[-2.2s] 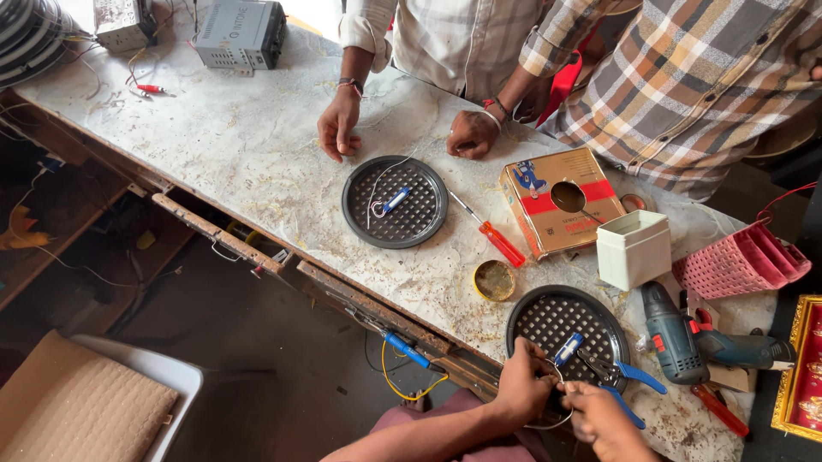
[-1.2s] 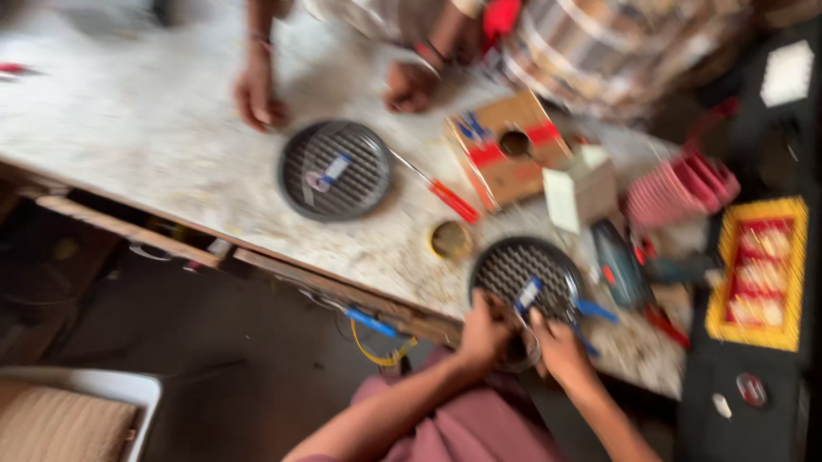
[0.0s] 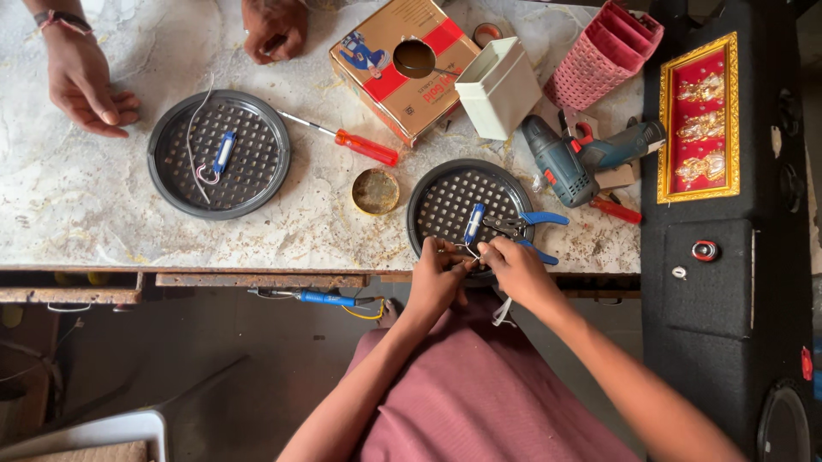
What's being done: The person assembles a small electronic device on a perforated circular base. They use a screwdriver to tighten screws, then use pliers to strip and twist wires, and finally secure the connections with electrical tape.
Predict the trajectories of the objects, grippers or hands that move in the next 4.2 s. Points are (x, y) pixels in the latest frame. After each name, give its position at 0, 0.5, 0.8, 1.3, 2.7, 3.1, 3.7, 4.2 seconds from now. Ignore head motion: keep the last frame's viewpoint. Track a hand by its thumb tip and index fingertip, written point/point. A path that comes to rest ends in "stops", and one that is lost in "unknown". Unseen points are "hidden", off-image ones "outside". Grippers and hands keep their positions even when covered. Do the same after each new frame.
thin white wire leads: (471, 254) (482, 269) (475, 275) (471, 268) (464, 250) (465, 247) (456, 248) (455, 244)
left hand: (466, 263)/(450, 249) (468, 288)/(459, 284) (466, 293)/(458, 290) (480, 293)/(479, 271) (467, 266)/(467, 257) (467, 263)/(464, 253) stops
right hand: (481, 247)/(490, 257) (511, 275)/(511, 267) (500, 289)/(491, 277) (489, 279)/(487, 278) (479, 250)/(469, 241) (478, 242)/(470, 235) (468, 247)/(478, 258) (479, 242)/(469, 237)

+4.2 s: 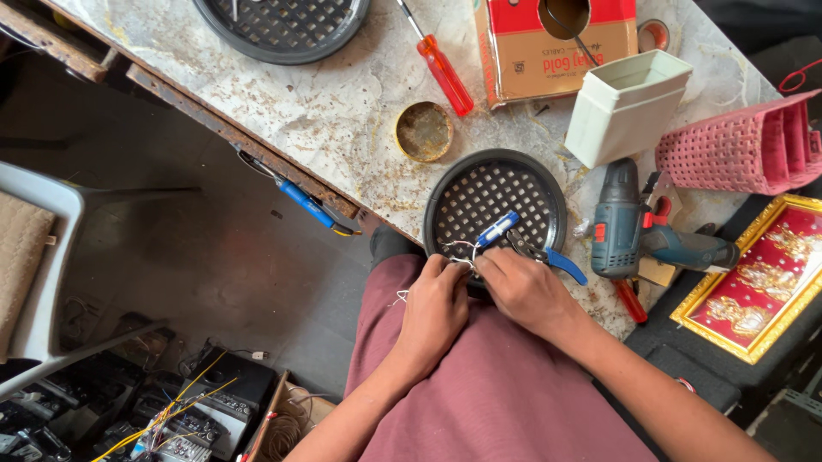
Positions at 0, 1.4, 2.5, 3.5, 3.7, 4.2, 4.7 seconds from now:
thin white wire leads: (464, 258) (466, 262) (479, 270) (469, 266) (471, 271) (473, 276) (471, 280)
left hand: (463, 282)/(467, 267) (460, 277)/(462, 267) (464, 283)/(473, 275) (456, 289)/(467, 280) (448, 290)/(465, 281) (454, 285)/(468, 281) (453, 284)/(465, 281)
right hand: (488, 273)/(481, 262) (476, 245)/(476, 240) (491, 285)/(485, 270) (481, 271)/(474, 283) (501, 270)/(485, 290) (478, 283)/(485, 291) (480, 296)/(494, 272)

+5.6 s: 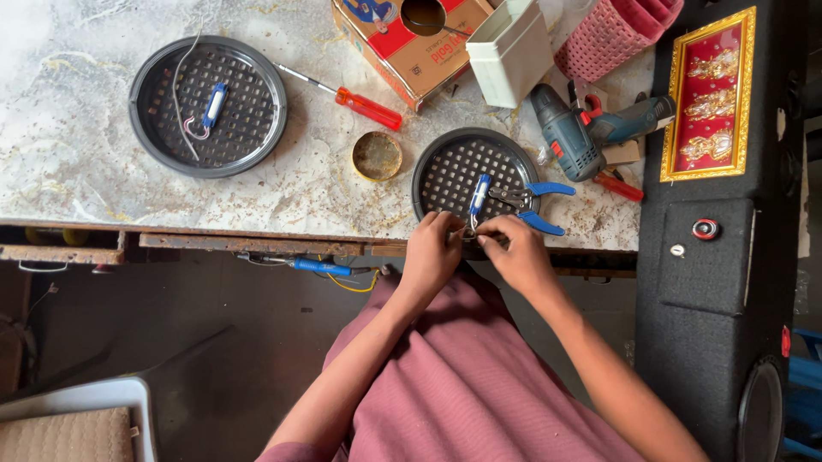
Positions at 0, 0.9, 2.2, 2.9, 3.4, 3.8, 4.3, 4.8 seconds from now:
left hand: (457, 232)/(457, 226) (450, 233)/(444, 229) (470, 224)/(462, 229) (467, 234)/(467, 233) (462, 236)/(468, 227) stops
right hand: (481, 237)/(480, 230) (478, 229)/(485, 227) (486, 236)/(489, 222) (479, 238)/(478, 235) (486, 241)/(483, 230) (480, 238)/(476, 246) (481, 240)/(481, 233) (491, 229)/(489, 229)

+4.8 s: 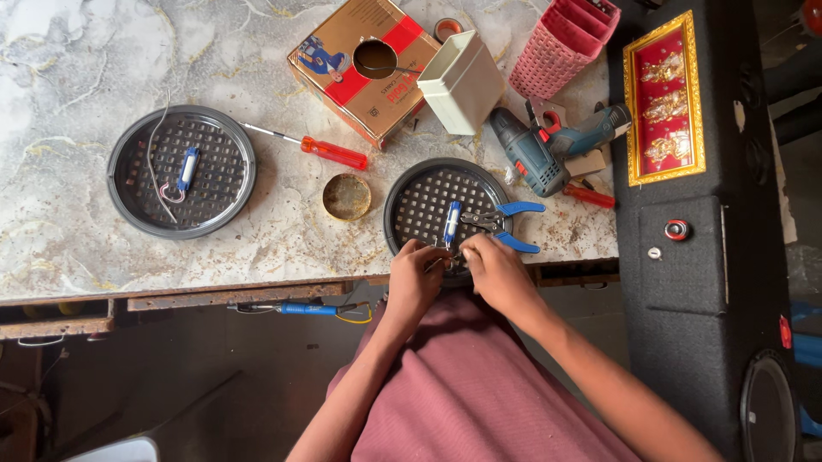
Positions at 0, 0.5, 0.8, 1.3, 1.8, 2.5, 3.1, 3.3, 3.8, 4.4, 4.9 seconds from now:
left hand: (443, 262)/(448, 252) (444, 261)/(450, 250) (444, 262)/(450, 251) (443, 262)/(449, 251) (443, 262)/(449, 252) (445, 267)/(452, 258) (448, 290)/(463, 278) (446, 273)/(450, 268) (451, 263)/(448, 263) (446, 269)/(448, 265) (454, 275)/(452, 271)
right hand: (468, 251)/(467, 251) (456, 256)/(457, 266) (465, 263)/(464, 255) (465, 257)/(469, 249) (461, 252)/(457, 266) (458, 253)/(458, 253) (477, 258)/(475, 242) (477, 257)/(477, 247) (462, 275)/(469, 276) (460, 264)/(460, 258) (466, 269)/(469, 263)

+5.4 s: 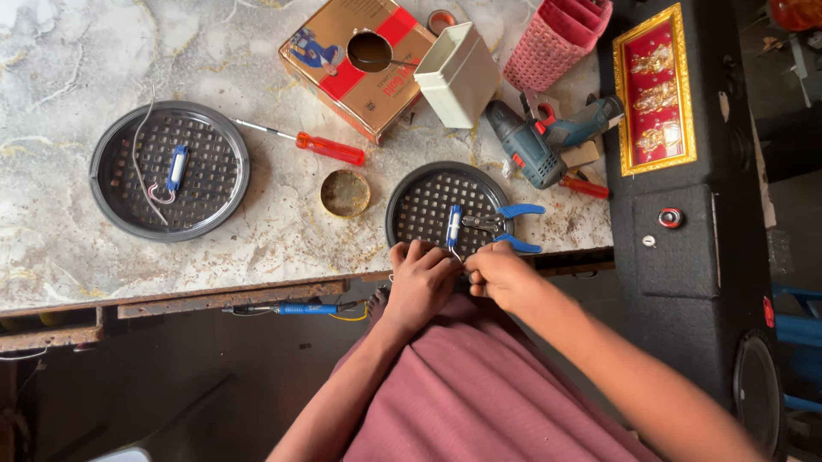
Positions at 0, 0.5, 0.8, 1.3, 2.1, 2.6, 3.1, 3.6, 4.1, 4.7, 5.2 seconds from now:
right hand: (461, 265)/(469, 261) (467, 271)/(467, 266) (469, 270)/(469, 279) (468, 280)/(471, 277) (468, 267)/(473, 266) (474, 275)/(469, 267) (472, 273)/(471, 259) (466, 266)/(463, 275) (462, 268)/(462, 276) (465, 265)/(466, 271) (463, 267)/(471, 264)

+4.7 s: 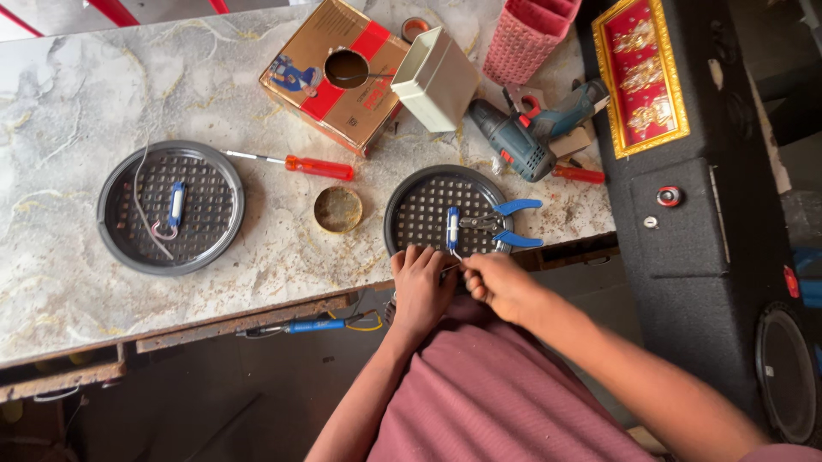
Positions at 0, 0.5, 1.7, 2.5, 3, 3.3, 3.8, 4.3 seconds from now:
right hand: (464, 263)/(466, 269) (461, 265)/(468, 262) (472, 255)/(474, 248) (461, 261)/(467, 260) (464, 273)/(460, 261) (467, 254)/(456, 274) (464, 256)/(454, 279) (461, 256)/(460, 268)

